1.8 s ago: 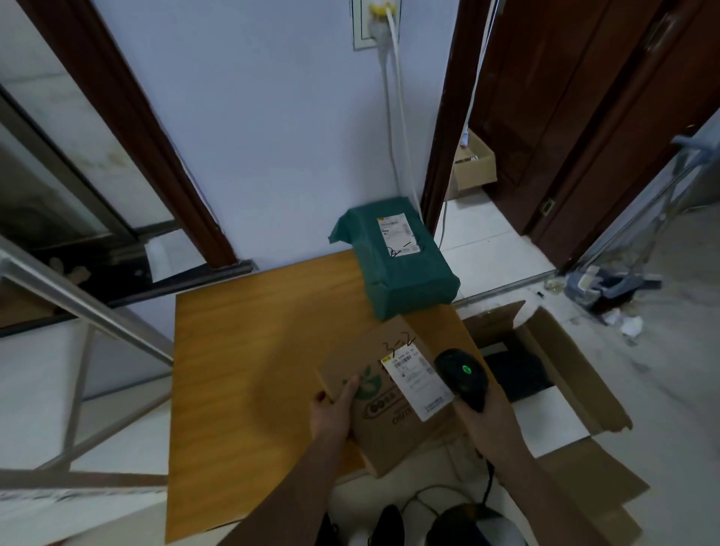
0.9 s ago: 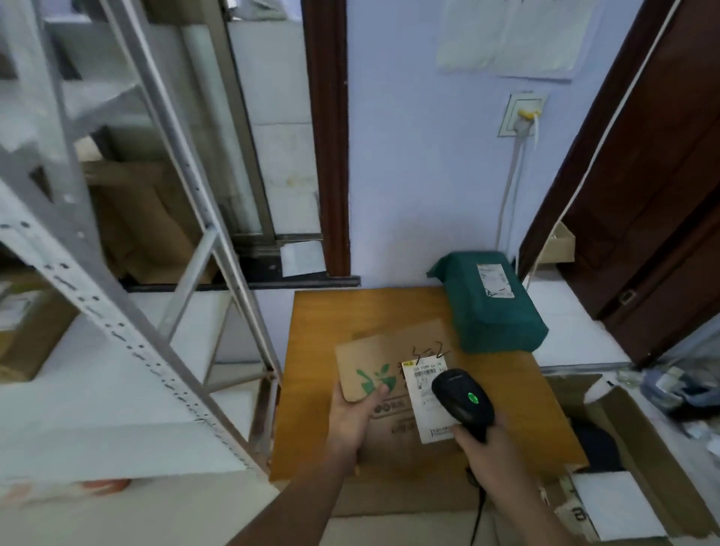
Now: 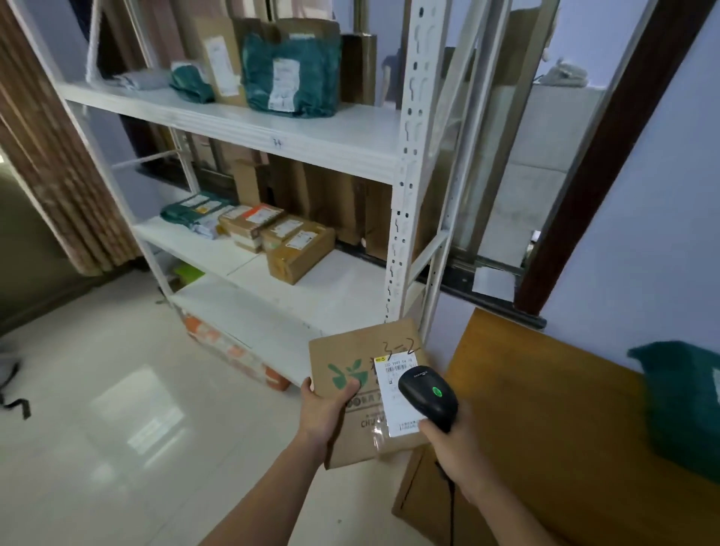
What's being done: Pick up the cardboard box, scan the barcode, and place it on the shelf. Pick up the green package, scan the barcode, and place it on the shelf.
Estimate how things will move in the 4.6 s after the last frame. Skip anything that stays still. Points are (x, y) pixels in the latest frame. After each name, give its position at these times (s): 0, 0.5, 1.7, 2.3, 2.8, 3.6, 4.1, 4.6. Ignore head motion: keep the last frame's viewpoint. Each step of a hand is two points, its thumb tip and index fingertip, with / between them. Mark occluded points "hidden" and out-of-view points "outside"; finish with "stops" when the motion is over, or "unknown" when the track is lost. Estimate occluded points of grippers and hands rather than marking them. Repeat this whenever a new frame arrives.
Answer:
cardboard box with green leaf logo: (371, 391) (244, 308) (293, 250) (289, 232) (306, 223) (309, 218) hidden hidden
black corded barcode scanner: (429, 396) (306, 320) (327, 280) (326, 270) (330, 258) (369, 297) (469, 396) (636, 452)
left hand: (362, 383)/(327, 381) (249, 315)/(223, 322) (299, 276)/(295, 267) (300, 291)/(311, 276) (316, 266)/(329, 251) (339, 330)/(347, 333) (484, 407)/(503, 396) (620, 448)/(636, 421)
right hand: (420, 433)/(428, 405) (293, 338)/(312, 329) (314, 289)/(315, 290) (315, 278)/(314, 276) (319, 266)/(318, 269) (354, 307)/(353, 306) (442, 404)/(447, 405) (607, 460)/(612, 462)

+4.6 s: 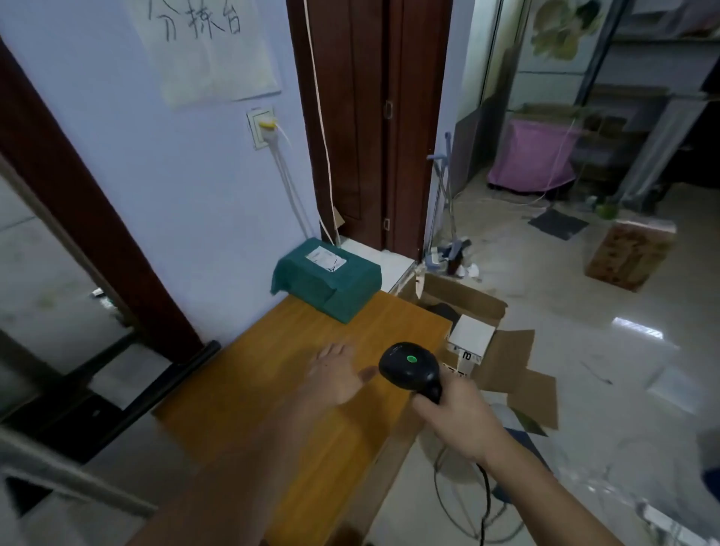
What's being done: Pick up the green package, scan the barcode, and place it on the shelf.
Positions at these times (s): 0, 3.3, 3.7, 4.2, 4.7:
green plastic-wrapped package: (327, 277) (340, 275) (340, 278) (336, 292) (294, 335)
black corded barcode scanner: (411, 370) (367, 237) (369, 250) (367, 264) (330, 321)
left hand: (376, 363)/(352, 336) (379, 280)/(342, 299) (377, 283)/(342, 300) (371, 306)/(342, 319) (321, 357)/(292, 372)
right hand: (414, 398)/(417, 394) (369, 250)/(374, 243) (373, 260)/(374, 256) (371, 273)/(378, 274) (335, 340)/(337, 337)

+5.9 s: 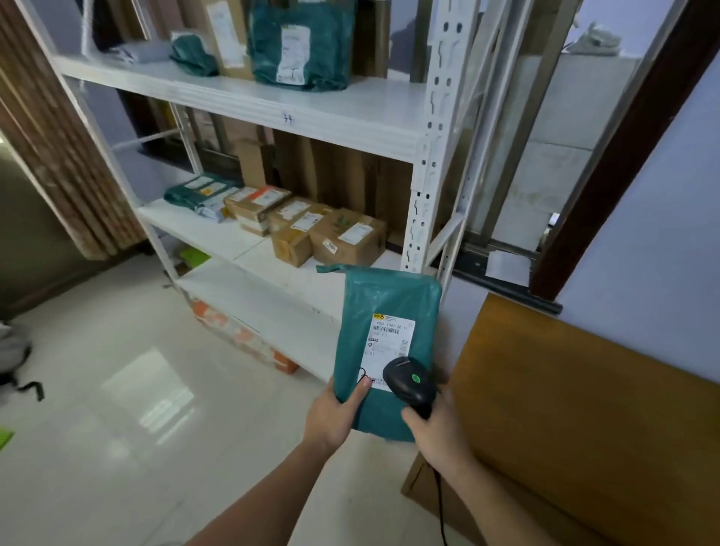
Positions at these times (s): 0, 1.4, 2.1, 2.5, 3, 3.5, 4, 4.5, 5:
green plastic-wrapped package: (386, 349) (335, 263) (336, 249) (293, 244) (219, 211) (177, 101) (259, 12) (355, 35) (376, 32)
black corded barcode scanner: (411, 384) (353, 288) (347, 273) (309, 263) (224, 225) (161, 121) (232, 24) (339, 53) (358, 62)
left hand: (370, 376)/(359, 377) (323, 277)/(318, 293) (322, 259)/(322, 275) (283, 263)/(282, 275) (212, 235)/(217, 245) (150, 129)/(175, 140) (222, 45)/(238, 59) (327, 69)/(325, 64) (348, 69)/(340, 73)
right hand: (405, 413)/(410, 393) (341, 300)/(353, 295) (335, 281)/(347, 279) (295, 277)/(309, 266) (219, 249)/(214, 233) (164, 149)/(149, 128) (230, 59)/(224, 31) (327, 77)/(339, 66) (348, 79)/(361, 64)

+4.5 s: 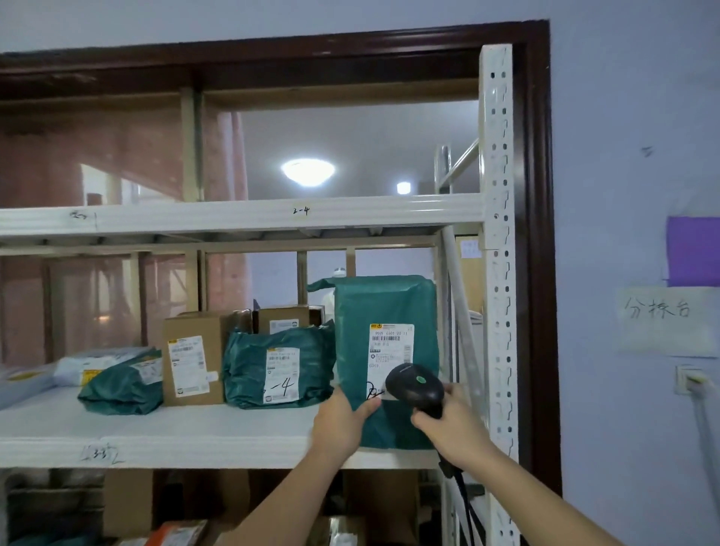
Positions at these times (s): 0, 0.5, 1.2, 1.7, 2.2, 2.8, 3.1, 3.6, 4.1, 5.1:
green plastic-wrapped package: (387, 360) (381, 348) (371, 339) (369, 338) (370, 336) (368, 336) (370, 334) (369, 334) (369, 334) hidden
black corded barcode scanner: (415, 390) (402, 384) (403, 392) (404, 393) (410, 399) (472, 434) (522, 485) outside outside outside
left hand: (378, 397)/(359, 387) (370, 384)/(350, 385) (361, 377)/(347, 379) (353, 381)/(342, 380) (356, 374)/(334, 373) (350, 366)/(334, 362) (368, 387)/(351, 371) (485, 517)/(482, 486) outside outside
right hand: (413, 415)/(413, 400) (401, 402)/(400, 384) (399, 412)/(397, 390) (401, 415)/(399, 397) (405, 417)/(402, 401) (462, 458)/(461, 456) (516, 520)/(515, 525) outside outside outside

